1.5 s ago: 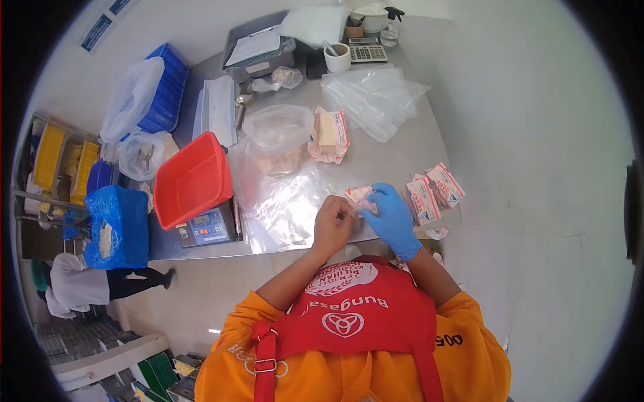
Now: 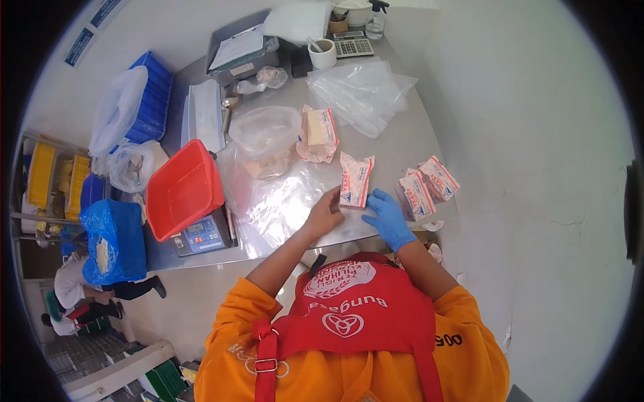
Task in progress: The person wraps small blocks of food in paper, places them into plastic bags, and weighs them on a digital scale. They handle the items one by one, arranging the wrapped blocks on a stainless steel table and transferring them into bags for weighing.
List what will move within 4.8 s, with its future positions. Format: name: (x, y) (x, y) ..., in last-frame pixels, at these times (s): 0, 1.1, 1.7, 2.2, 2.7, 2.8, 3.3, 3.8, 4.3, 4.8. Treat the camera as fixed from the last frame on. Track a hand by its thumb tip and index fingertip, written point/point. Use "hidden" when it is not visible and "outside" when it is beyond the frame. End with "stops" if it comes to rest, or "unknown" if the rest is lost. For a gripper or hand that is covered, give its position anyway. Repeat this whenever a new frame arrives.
paper-wrapped yeast block: (355, 182) (356, 190) (354, 195) (359, 192) (336, 128) (338, 130) (346, 129) stops
paper-wrapped yeast block: (417, 194) (417, 194) (417, 194) (417, 194) (417, 194) (417, 194) (403, 199) (346, 190) (350, 199) (337, 196)
left hand: (344, 211)/(341, 186) (354, 224)/(350, 225) (330, 225)/(326, 225) (355, 217)/(346, 191) (345, 205)/(341, 186) (335, 216)/(336, 201) (340, 214)/(341, 202) (352, 208)/(338, 175) (345, 193)/(348, 182) (334, 200)/(328, 202)
right hand: (372, 197)/(373, 190) (371, 214)/(377, 216) (386, 218)/(390, 216) (364, 221)/(369, 190) (351, 153)/(353, 126) (360, 156)/(362, 128) (393, 208)/(406, 176) (362, 203)/(357, 187) (362, 186)/(361, 184) (345, 204)/(353, 197)

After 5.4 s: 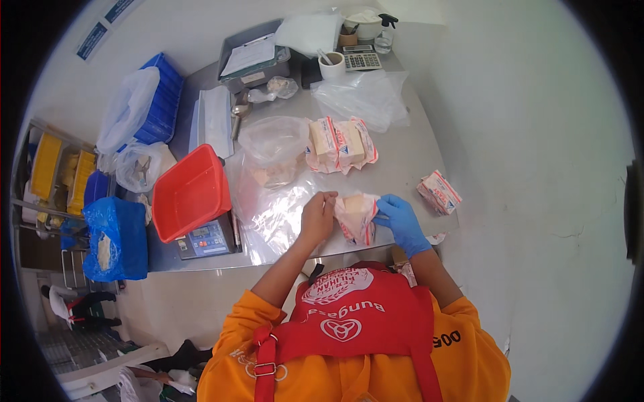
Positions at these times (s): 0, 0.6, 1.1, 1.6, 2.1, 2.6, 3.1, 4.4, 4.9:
paper-wrapped yeast block: (356, 216) (361, 199) (360, 197) (359, 207) (363, 210) (366, 213) (369, 209) (379, 144) (379, 144)
paper-wrapped yeast block: (439, 192) (439, 192) (439, 192) (439, 192) (439, 192) (439, 192) (439, 192) (384, 190) (361, 198)
left hand: (331, 199)/(331, 200) (355, 230)/(347, 204) (345, 220)/(341, 218) (355, 236)/(352, 238) (352, 235)/(352, 236) (345, 236)/(339, 237) (360, 228)/(355, 205) (376, 221)/(362, 188) (363, 215)/(351, 185)
right hand: (380, 203)/(375, 204) (371, 219)/(369, 208) (361, 235)/(362, 236) (382, 226)/(385, 229) (379, 232)/(385, 233) (388, 226)/(391, 228) (366, 235)/(379, 205) (379, 205)/(391, 178) (380, 198)/(376, 191)

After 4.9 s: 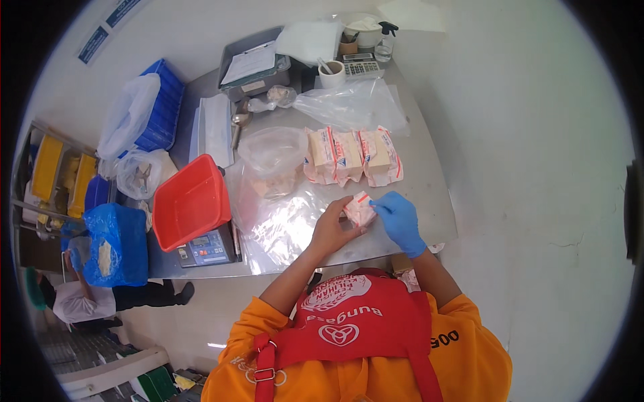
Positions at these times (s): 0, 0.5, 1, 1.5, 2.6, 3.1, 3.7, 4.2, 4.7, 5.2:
paper-wrapped yeast block: (360, 209) (360, 221) (358, 217) (353, 222) (357, 224) (361, 216) (354, 222) (357, 224) (349, 225) (410, 198)
left hand: (362, 226)/(351, 197) (345, 208)/(343, 201) (357, 226)/(351, 213) (341, 226)/(340, 229) (348, 249)/(344, 226) (343, 239)/(341, 239) (348, 252)/(345, 256) (337, 250)/(338, 253) (326, 241)/(322, 237) (396, 221)/(396, 201)
right hand: (379, 209)/(375, 203) (371, 205)/(374, 200) (375, 218)/(374, 211) (369, 229)/(376, 225) (367, 238)/(365, 237) (353, 252)/(355, 258) (374, 249)/(379, 251) (388, 245)/(393, 245) (396, 230)/(400, 229) (400, 222)/(432, 199)

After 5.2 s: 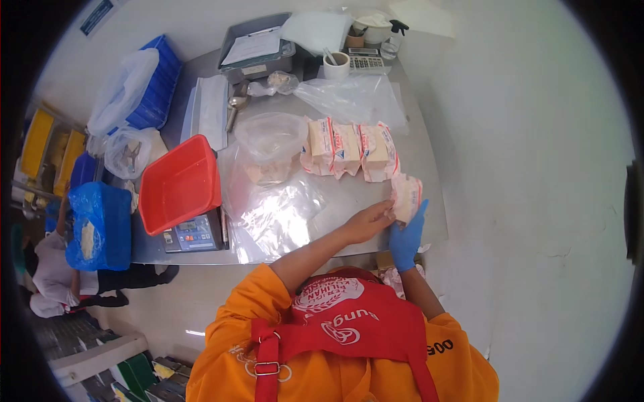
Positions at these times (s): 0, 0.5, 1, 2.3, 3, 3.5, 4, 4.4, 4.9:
paper-wrapped yeast block: (406, 198) (394, 145) hidden hidden hidden hidden hidden hidden hidden
paper-wrapped yeast block: hidden hidden hidden (221, 227) (236, 306) (226, 303) (238, 316) (248, 311) (237, 312)
paper-wrapped yeast block: hidden hidden hidden hidden hidden (217, 228) (237, 300) (246, 295) (235, 297)
left hand: (391, 219)/(392, 199) (283, 278)/(286, 271) (257, 316)/(259, 313) (238, 299)/(238, 297) (230, 310)/(242, 299) (217, 309)/(232, 293) (232, 318)/(239, 305) (240, 321)/(253, 303) (231, 319)/(239, 304)
right hand: (393, 220)/(427, 202) (397, 164)/(411, 139) (245, 302)/(237, 296) (220, 233)/(218, 225) (235, 214)/(234, 208) (218, 234)/(213, 221) (226, 226)/(227, 223) (242, 231)/(243, 228) (241, 234)/(243, 231)

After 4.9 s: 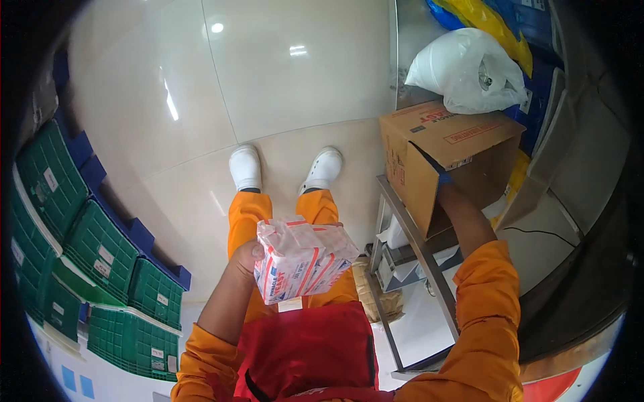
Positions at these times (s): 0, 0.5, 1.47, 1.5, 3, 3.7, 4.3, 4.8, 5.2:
paper-wrapped yeast block: (287, 261) (276, 247) (266, 282) (266, 289) outside outside (429, 372) (438, 373) (436, 375)
paper-wrapped yeast block: (331, 256) (319, 247) (323, 276) (324, 281) (281, 374) (423, 392) (424, 377) (419, 379) (415, 380)
paper-wrapped yeast block: hidden hidden (303, 327) (305, 332) (292, 380) (420, 391) (422, 379) (419, 380) (416, 382)
paper-wrapped yeast block: hidden hidden hidden hidden (390, 375) (421, 367) (424, 380) stops
left hand: (256, 251)/(292, 227) (248, 233)/(281, 222) (257, 231)/(280, 226) (257, 232)/(281, 227) outside/(323, 365) outside/(444, 390) (441, 372)/(433, 366) (433, 377)/(447, 367) (422, 376)/(446, 367)
right hand: (415, 153)/(416, 150) (431, 156)/(426, 154) (395, 257)/(392, 240) (431, 227)/(422, 221) (390, 391)/(416, 356) (422, 368)/(429, 369) (419, 386)/(424, 381) (421, 381)/(425, 387) (428, 381)/(441, 378)

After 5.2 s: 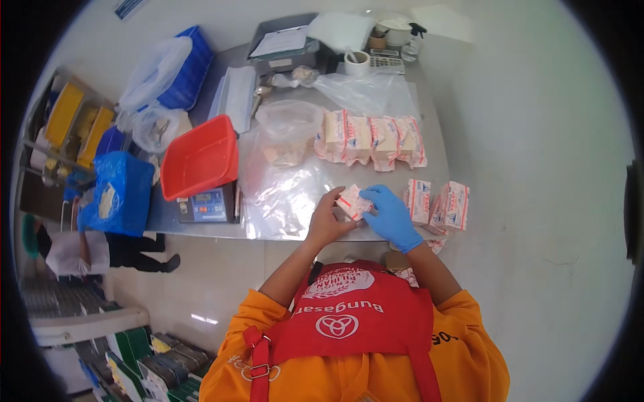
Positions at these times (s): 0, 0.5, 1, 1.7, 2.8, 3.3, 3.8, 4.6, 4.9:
paper-wrapped yeast block: (353, 203) (352, 208) (354, 213) (357, 217) (358, 215) (355, 188) (357, 189) (353, 197) (347, 205)
left hand: (358, 223)/(343, 189) (345, 210)/(342, 202) (343, 213)/(340, 213) (344, 217)/(339, 217) (342, 189)/(339, 191) (343, 187)/(340, 177) (340, 208)/(335, 198) (339, 224)/(338, 224) (324, 229)/(324, 232)
right hand: (364, 215)/(363, 192) (365, 211)/(367, 205) (369, 214)/(374, 210) (368, 222)/(373, 218) (384, 197)/(377, 199) (379, 182)/(373, 180) (368, 197)/(368, 196) (374, 217)/(378, 221) (376, 228)/(382, 228)

